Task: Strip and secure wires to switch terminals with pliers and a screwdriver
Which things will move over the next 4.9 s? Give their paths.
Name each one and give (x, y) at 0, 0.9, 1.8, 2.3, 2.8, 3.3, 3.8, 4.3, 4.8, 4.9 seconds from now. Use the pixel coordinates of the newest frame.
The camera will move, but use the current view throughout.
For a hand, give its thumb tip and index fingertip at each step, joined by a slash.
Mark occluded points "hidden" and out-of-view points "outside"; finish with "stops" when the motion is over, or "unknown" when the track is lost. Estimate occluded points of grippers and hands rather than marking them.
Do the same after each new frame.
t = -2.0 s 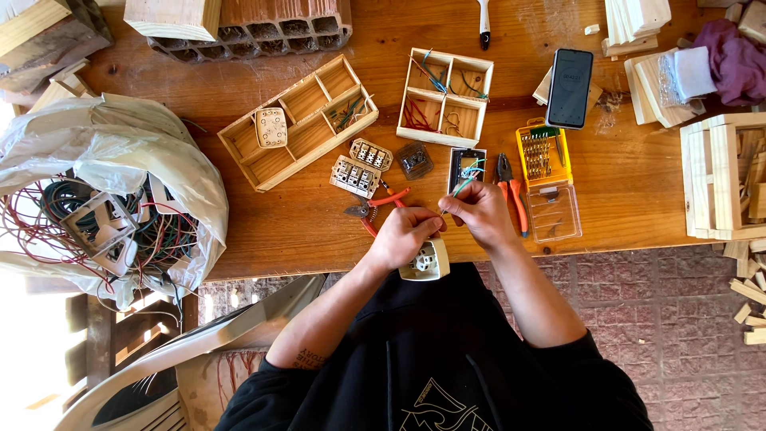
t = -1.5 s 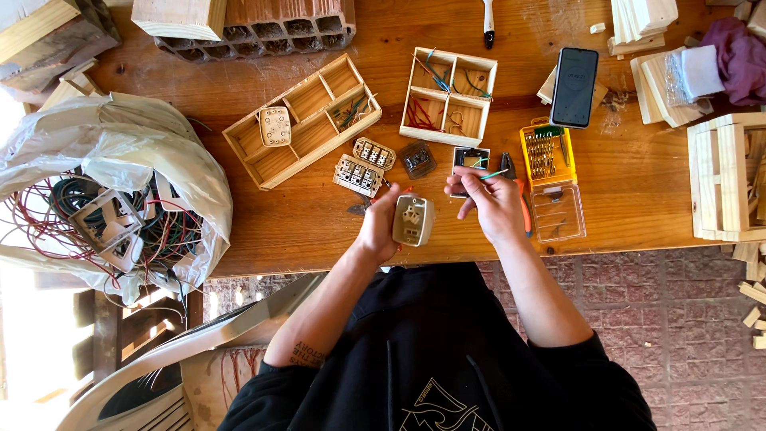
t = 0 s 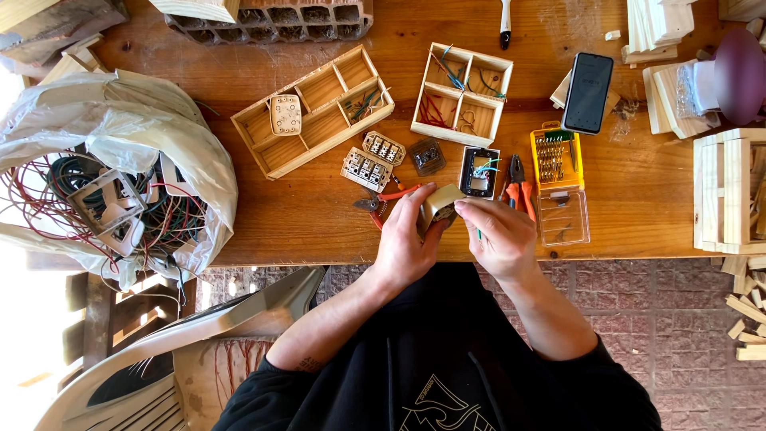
short green wire: (478, 227) (467, 201) (502, 196) (494, 189) (467, 187) (467, 206) (463, 201) stops
right hand: (461, 208)/(454, 203) (458, 198)/(467, 192) (489, 193)/(487, 180) (486, 190)/(487, 183) (461, 190)/(462, 179) (462, 187)/(455, 194) (457, 185)/(449, 187) (453, 191)/(445, 188) (445, 194)/(443, 199) (445, 192)/(443, 196)

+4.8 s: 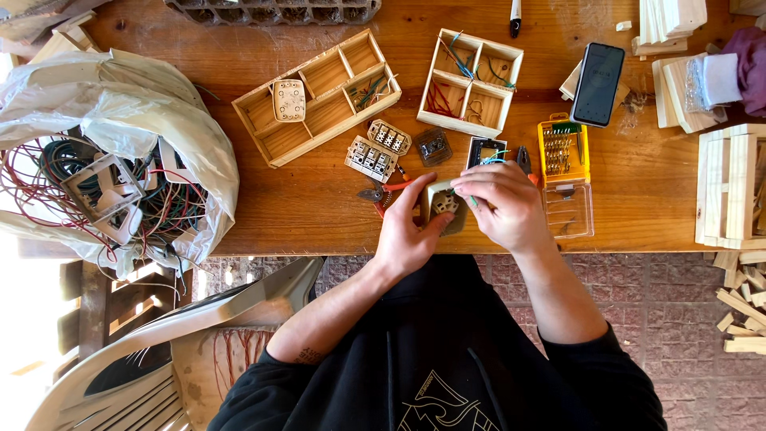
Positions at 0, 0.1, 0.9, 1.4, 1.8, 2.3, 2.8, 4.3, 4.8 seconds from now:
beige square switch housing: (444, 206) (443, 205) (449, 203) (441, 194) (440, 194) (441, 190) (439, 191) (424, 198) (426, 198)
short green wire: (470, 199) (470, 196) (470, 207) (466, 191) (462, 178) (458, 175) (449, 172) (394, 175) (395, 177)
left hand: (451, 216)/(431, 171) (449, 213)/(429, 169) (454, 211)/(436, 167) (451, 204)/(429, 162) (451, 202)/(429, 160) (451, 200)/(430, 159) (449, 201)/(429, 162) (409, 177)/(415, 168) (410, 179)/(411, 177)
right hand: (456, 185)/(455, 191) (457, 184)/(455, 187) (459, 189)/(453, 199) (454, 178)/(451, 173) (456, 178)/(456, 175) (453, 177)/(455, 174) (449, 176)/(455, 179) (431, 189)/(431, 165) (433, 188)/(433, 163)

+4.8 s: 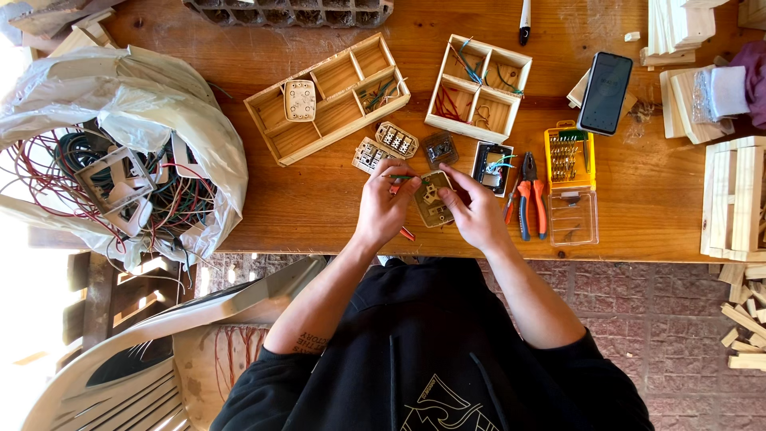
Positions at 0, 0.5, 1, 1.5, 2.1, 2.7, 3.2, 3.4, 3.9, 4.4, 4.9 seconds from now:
beige square switch housing: (433, 199) (436, 195) (439, 190) (441, 190) (442, 193) (439, 191) (424, 190) (410, 179) (401, 177) (410, 192) (426, 195)
short green wire: (403, 177) (409, 170) (424, 185) (420, 186) (417, 191) (417, 178) (407, 178) (389, 168) (375, 172) (384, 195) (405, 205)
red and yellow screwdriver: (429, 188) (429, 188) (429, 188) (429, 188) (429, 188) (429, 188) (429, 188) (429, 188) (425, 193) (468, 160) (460, 202)
left hand: (418, 179)/(419, 177) (424, 178)/(423, 176) (439, 188)/(431, 182) (437, 186)/(434, 182) (434, 189)/(428, 183) (435, 184)/(440, 177) (421, 184)/(422, 175) (402, 173)/(404, 165) (391, 173)/(390, 164) (402, 188)/(402, 180) (420, 196)/(421, 188)
right hand: (440, 189)/(441, 165) (443, 188)/(447, 160) (444, 189)/(451, 161) (450, 188)/(455, 163) (447, 192)/(454, 165) (446, 181)/(448, 156) (432, 179)/(432, 160) (442, 177)/(441, 173) (418, 201)/(429, 192) (492, 178)/(498, 166) (464, 217)/(467, 201)

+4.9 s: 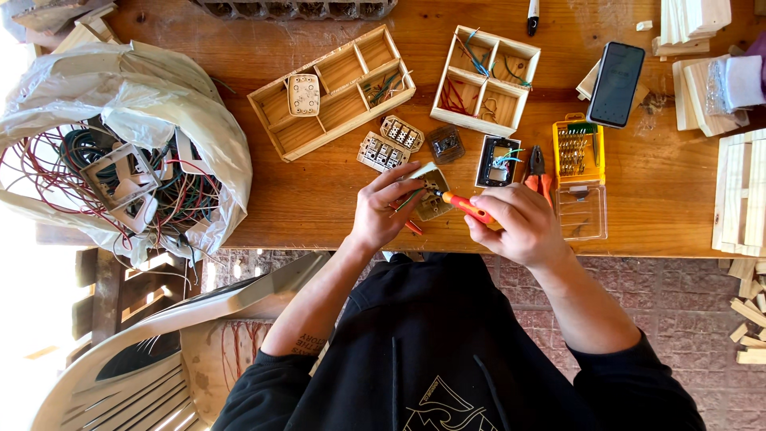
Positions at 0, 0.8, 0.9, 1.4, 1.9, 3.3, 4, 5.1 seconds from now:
beige square switch housing: (430, 192) (448, 191) (449, 192) (451, 193) (454, 195) (451, 191) (447, 191) (458, 184)
short green wire: (408, 201) (426, 199) (427, 200) (432, 199) (434, 201) (432, 194) (430, 192) (445, 181)
red and yellow screwdriver: (464, 207) (467, 210) (470, 214) (478, 209) (473, 210) (468, 198) (471, 196) (494, 198)
left hand: (424, 192)/(425, 184) (439, 188)/(442, 179) (441, 191)/(444, 183) (445, 191)/(448, 183) (448, 191)/(451, 184) (447, 188)/(448, 179) (443, 188)/(444, 179) (450, 188)/(456, 168)
right hand: (468, 214)/(471, 198) (477, 235)/(472, 218) (475, 239)/(478, 221) (490, 227)/(488, 223) (475, 230)/(482, 229) (471, 211)/(480, 217) (466, 199)/(494, 200) (482, 196)/(474, 187)

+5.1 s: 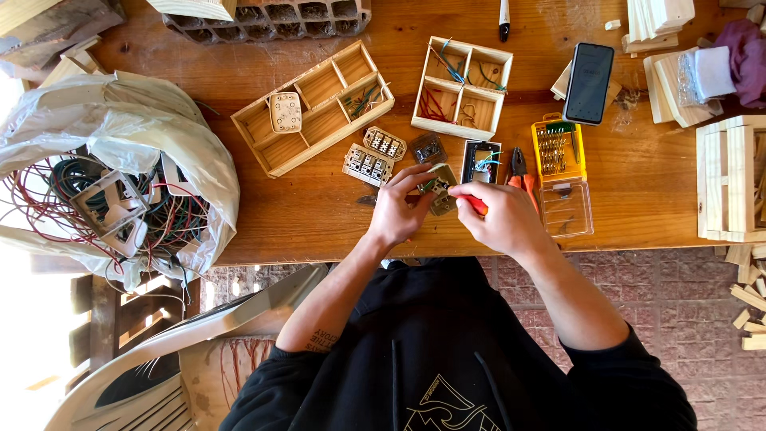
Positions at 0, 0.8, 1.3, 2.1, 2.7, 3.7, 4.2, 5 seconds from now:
beige square switch housing: (439, 189) (445, 184) (452, 193) (437, 193) (439, 202) (422, 212) (434, 218) (431, 213)
short green wire: (426, 187) (443, 192) (435, 190) (425, 187) hidden hidden (429, 198) (423, 191)
red and yellow screwdriver: (472, 201) (477, 190) (480, 193) (455, 196) (464, 205) (473, 216) (469, 223) (445, 213)
left hand: (432, 194)/(436, 174) (439, 194)/(446, 176) (447, 199)/(449, 175) (428, 196)/(434, 175) (433, 203)/(442, 187) (404, 190)/(423, 182) (422, 198)/(433, 187) (416, 192)/(428, 181)
right hand: (461, 200)/(453, 191) (492, 177)/(471, 180) (477, 188)/(473, 183) (457, 202)/(461, 194) (457, 204)/(469, 203) (465, 221)/(468, 211) (459, 222)/(462, 215) (450, 227)/(448, 214)

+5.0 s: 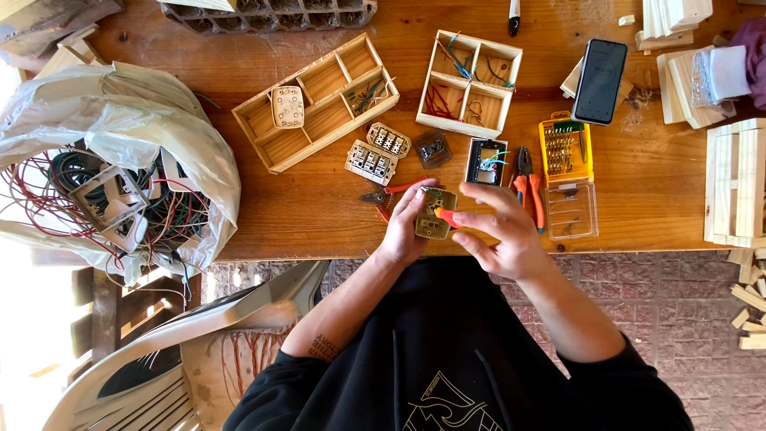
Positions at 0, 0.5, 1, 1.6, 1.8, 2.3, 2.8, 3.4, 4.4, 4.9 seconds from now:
beige square switch housing: (434, 213) (435, 212) (437, 205) (413, 182) (417, 175) (433, 163) (426, 173) (422, 181) (427, 196) (427, 196)
short green wire: (427, 190) (432, 190) (439, 185) (409, 161) (412, 156) (427, 142) (421, 151) hidden hidden hidden
red and yellow screwdriver: (450, 217) (455, 211) (482, 217) (445, 185) (447, 178) (444, 183) stops
short blue wire: hidden hidden hidden hidden hidden hidden (454, 49) (468, 37) (463, 146) (455, 181)
left hand: (419, 192)/(432, 181) (421, 189)/(434, 179) (426, 183)/(436, 175) (400, 158)/(413, 152) (403, 152)/(415, 146) (424, 142)/(433, 138) (415, 149)/(423, 145) (412, 161)/(416, 153) (446, 155)/(445, 133) (451, 185)/(449, 182)
right hand: (455, 231)/(453, 219) (473, 217)/(463, 212) (482, 220)/(489, 204) (443, 204)/(437, 203) (437, 199)/(440, 198) (471, 64)/(472, 70) (454, 49)/(462, 43) (475, 42)/(479, 40) (473, 163)/(473, 161) (461, 181)/(457, 207)

